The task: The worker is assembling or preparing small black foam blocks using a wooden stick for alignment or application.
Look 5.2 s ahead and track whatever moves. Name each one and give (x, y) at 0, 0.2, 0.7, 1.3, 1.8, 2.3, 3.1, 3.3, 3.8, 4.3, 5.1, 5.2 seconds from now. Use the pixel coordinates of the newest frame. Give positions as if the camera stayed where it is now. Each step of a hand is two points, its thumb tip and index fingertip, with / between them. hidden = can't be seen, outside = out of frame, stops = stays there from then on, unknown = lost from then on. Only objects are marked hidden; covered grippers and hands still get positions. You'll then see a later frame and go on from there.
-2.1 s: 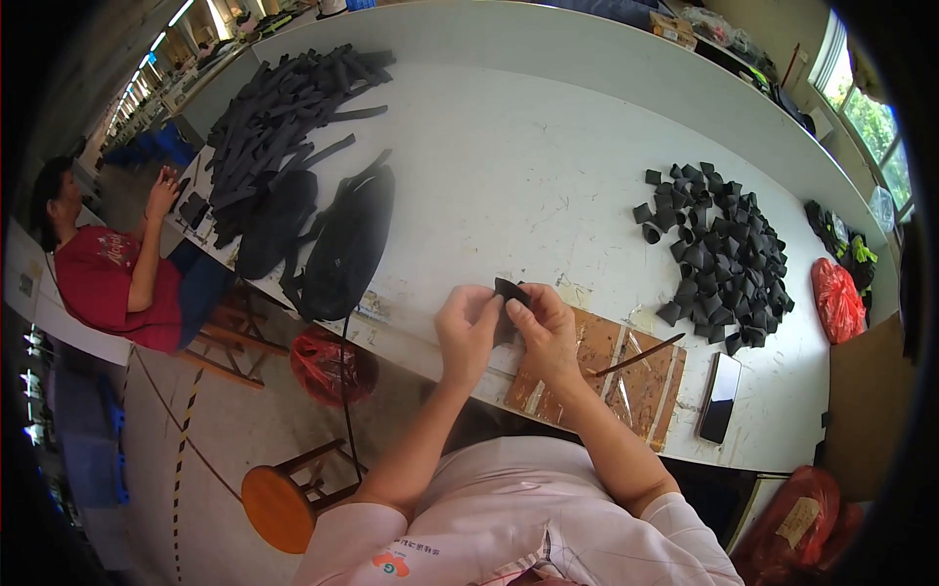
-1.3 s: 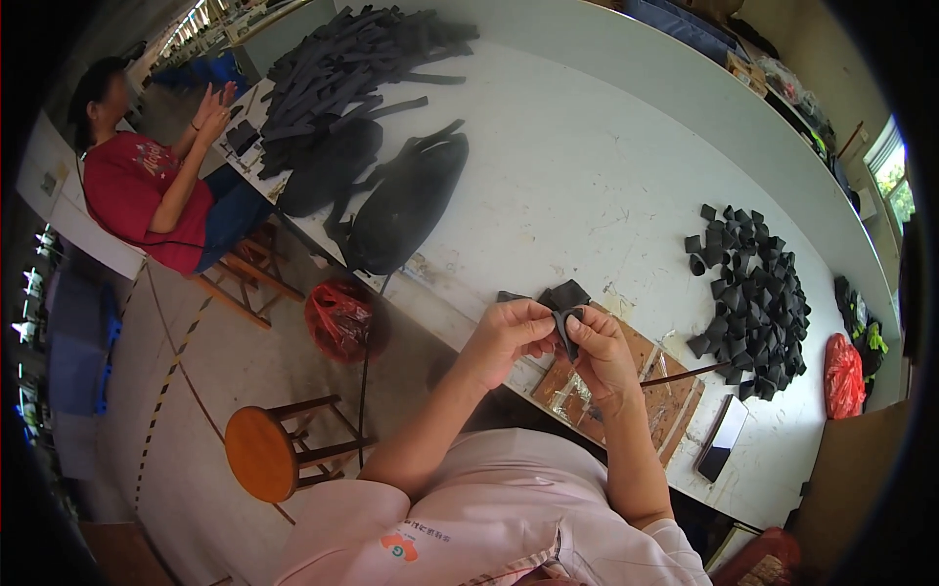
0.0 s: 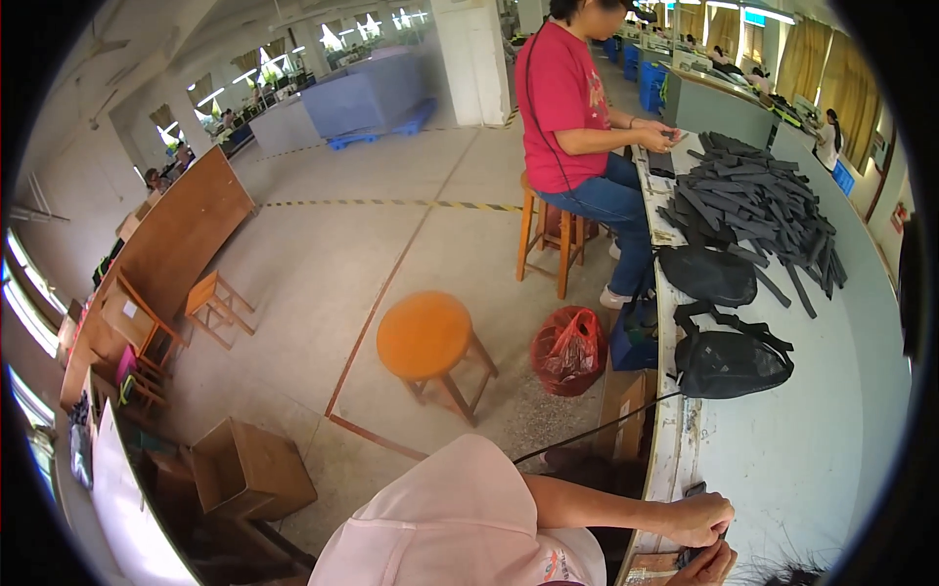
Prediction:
black foam loop piece: (690, 555) (692, 554) (696, 551) (708, 556) outside outside outside outside outside hidden outside outside
left hand: (709, 535)/(707, 535) (711, 530)/(713, 523) (711, 536)/(719, 529) (711, 533)/(715, 533) outside/(699, 585) outside outside outside outside outside outside outside
right hand: (715, 536)/(715, 532) (710, 531)/(713, 530) (707, 532)/(711, 528) (712, 558)/(712, 547) outside/(690, 579) outside outside stops

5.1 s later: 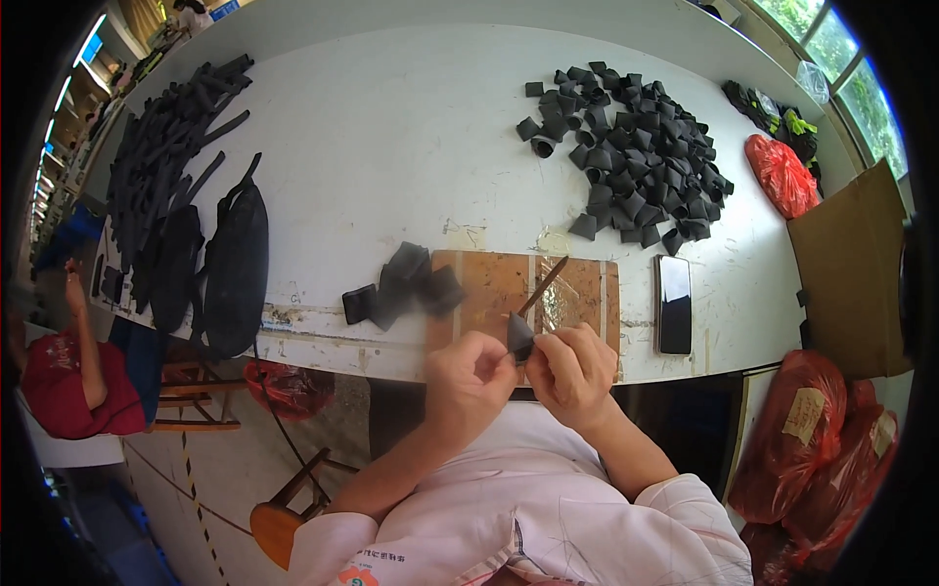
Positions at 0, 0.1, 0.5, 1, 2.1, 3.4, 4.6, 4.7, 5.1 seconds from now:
black foam loop piece: (519, 337) (522, 342) (677, 194) hidden hidden hidden hidden hidden hidden
black foam loop piece: hidden hidden hidden (424, 261) (480, 312) (556, 277) hidden hidden hidden
left hand: (509, 359)/(501, 360) (516, 362)/(510, 367) (430, 258)/(410, 247) (417, 275)/(418, 275) (460, 333)/(456, 322) (541, 264)/(545, 237) (454, 297)/(444, 279) (452, 298)/(445, 285) (451, 300)/(449, 299)
right hand: (539, 350)/(540, 341) (547, 352)/(547, 345) (683, 217)/(681, 213) (490, 347)/(494, 338) (495, 299)/(479, 296) (555, 287)/(564, 252) (557, 305)/(540, 325) (535, 321)/(524, 341) (508, 337)/(504, 350)

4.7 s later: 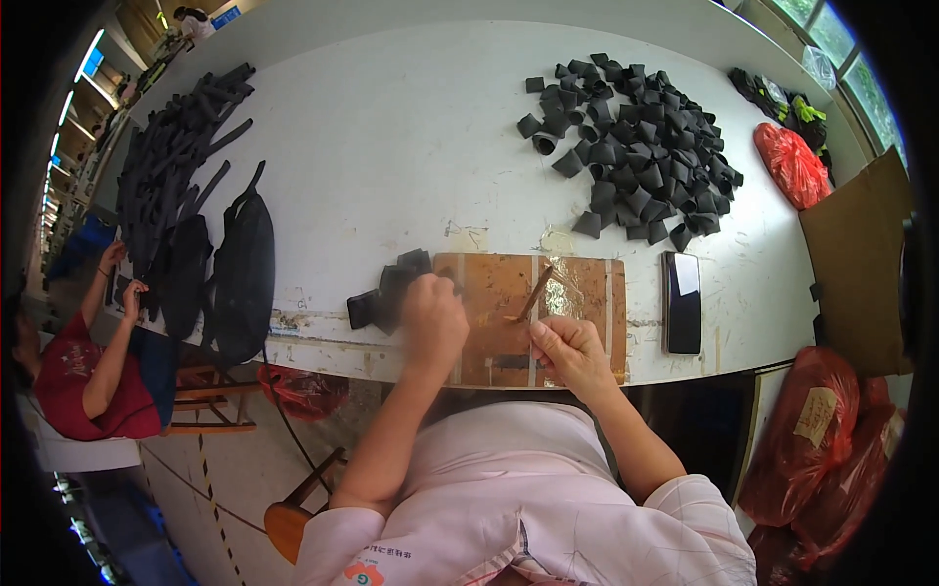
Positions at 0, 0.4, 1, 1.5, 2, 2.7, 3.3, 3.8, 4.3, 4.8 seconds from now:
black foam loop piece: (452, 290) (445, 278) (489, 340) (514, 332) (533, 272) (535, 283) (515, 279) (548, 271) (529, 270) (608, 254)
left hand: (456, 299)/(448, 287) (455, 301)/(452, 300) (479, 329)/(480, 325) (506, 332)/(499, 318) (502, 260)/(517, 237) (518, 270)/(503, 220) (471, 272)/(481, 263) (527, 277)/(534, 265) (518, 274)/(521, 269) (502, 309)/(489, 264)
right hand: (537, 323)/(527, 342) (509, 339)/(507, 352) (496, 337)/(500, 322) (533, 325)/(533, 328) (550, 237)/(547, 272) (548, 273)/(549, 271) (555, 287)/(555, 271) (544, 295)/(549, 273) (547, 289)/(553, 280) (597, 283)/(596, 300)

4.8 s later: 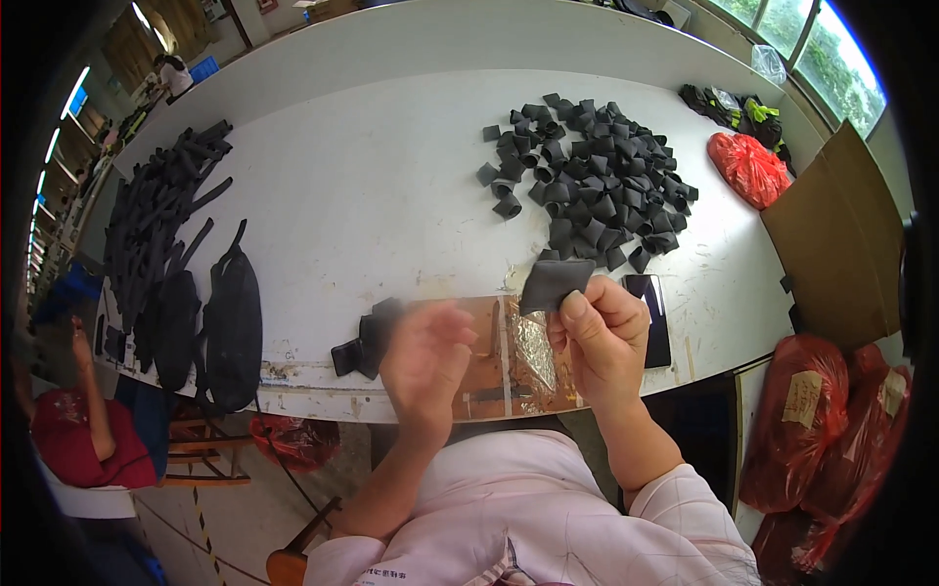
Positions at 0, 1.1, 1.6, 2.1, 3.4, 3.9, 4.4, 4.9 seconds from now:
black foam loop piece: (555, 286) (524, 330) hidden hidden hidden hidden hidden hidden
black foam loop piece: hidden (425, 332) (426, 334) (425, 334) (493, 369) (489, 376) (489, 376) (481, 371)
left hand: (467, 344)/(454, 306) (483, 365)/(478, 365) (436, 346)/(419, 331) (429, 347)/(420, 336) (469, 375)/(472, 366) (466, 372)/(470, 367) (469, 373)/(470, 367) (462, 376)/(467, 377)
right hand: (547, 312)/(549, 327) (550, 330)/(552, 319) (632, 326)/(672, 315) (631, 327)/(665, 294) (498, 388)/(496, 384) (489, 398)/(494, 388) (495, 396)/(504, 380) (502, 400)/(498, 382)

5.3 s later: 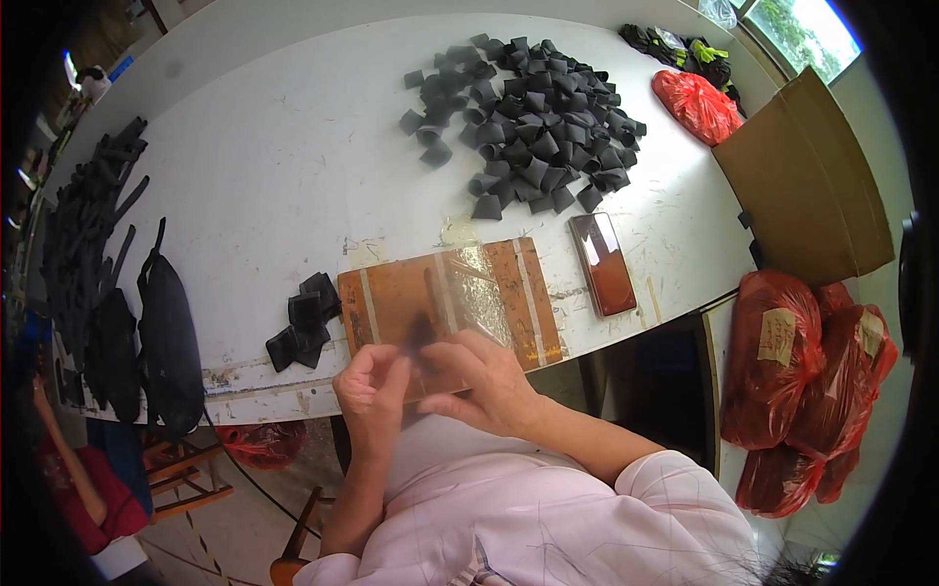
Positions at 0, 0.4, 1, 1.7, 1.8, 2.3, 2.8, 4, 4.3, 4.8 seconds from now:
black foam loop piece: (418, 346) (415, 351) (409, 359) (433, 291) (436, 295) (419, 281) (411, 283) (430, 297) (433, 266) hidden
left hand: (404, 359)/(404, 359) (406, 366)/(402, 363) (395, 358)/(387, 344) (394, 280)/(397, 248) (401, 286)/(398, 254) (393, 280)/(392, 270) (361, 272)/(360, 259) (409, 287)/(423, 275) (382, 274)/(379, 261) (301, 308)/(291, 309)
right hand: (426, 394)/(434, 364) (424, 370)/(424, 355) (426, 350)/(429, 362) (435, 248)/(446, 283) (438, 259)/(446, 291) (429, 315)/(442, 264) (436, 316)/(430, 254) (442, 309)/(437, 286) (460, 279)/(456, 263) (458, 344)/(452, 348)

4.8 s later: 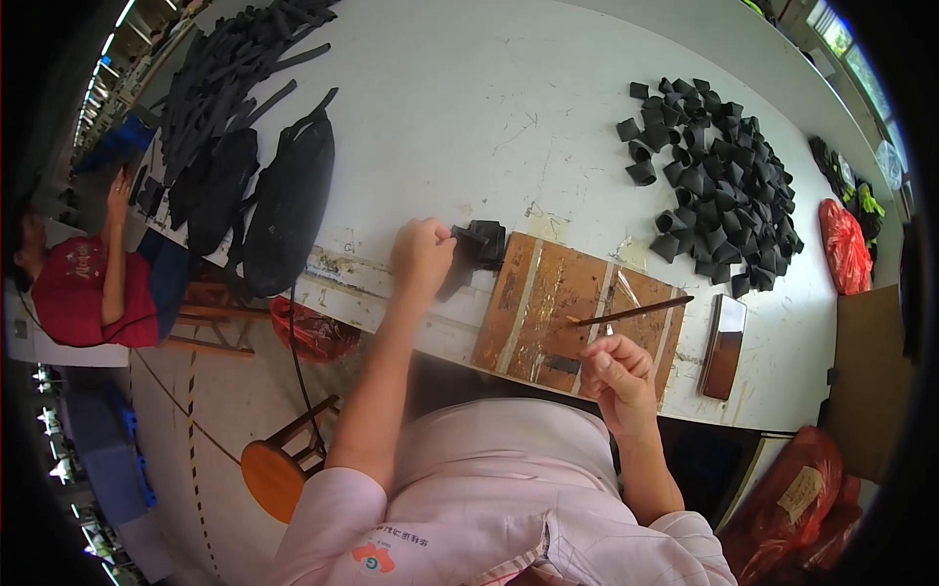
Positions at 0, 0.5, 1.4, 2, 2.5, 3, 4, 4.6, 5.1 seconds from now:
black foam loop piece: (464, 237) (492, 251) (517, 286) (588, 346) (629, 311) (647, 298) hidden hidden hidden
black foam loop piece: hidden (479, 186) (479, 186) (479, 186) (479, 186) (479, 186) (482, 186) (529, 276) (531, 287)
left hand: (449, 240)/(438, 235) (472, 256)/(467, 254) (508, 301)/(503, 297) (577, 335)/(579, 312) (601, 281)/(623, 274) (626, 284)/(642, 275) (475, 192)/(466, 174) (506, 250)/(510, 244) (495, 266)/(501, 265)
right hand: (601, 354)/(592, 354) (508, 265)/(511, 258) (521, 300)/(530, 284) (614, 344)/(610, 351) (659, 283)/(637, 303) (627, 334)/(660, 291) (739, 265)/(708, 269) (544, 310)/(546, 304) (538, 275)/(525, 278)

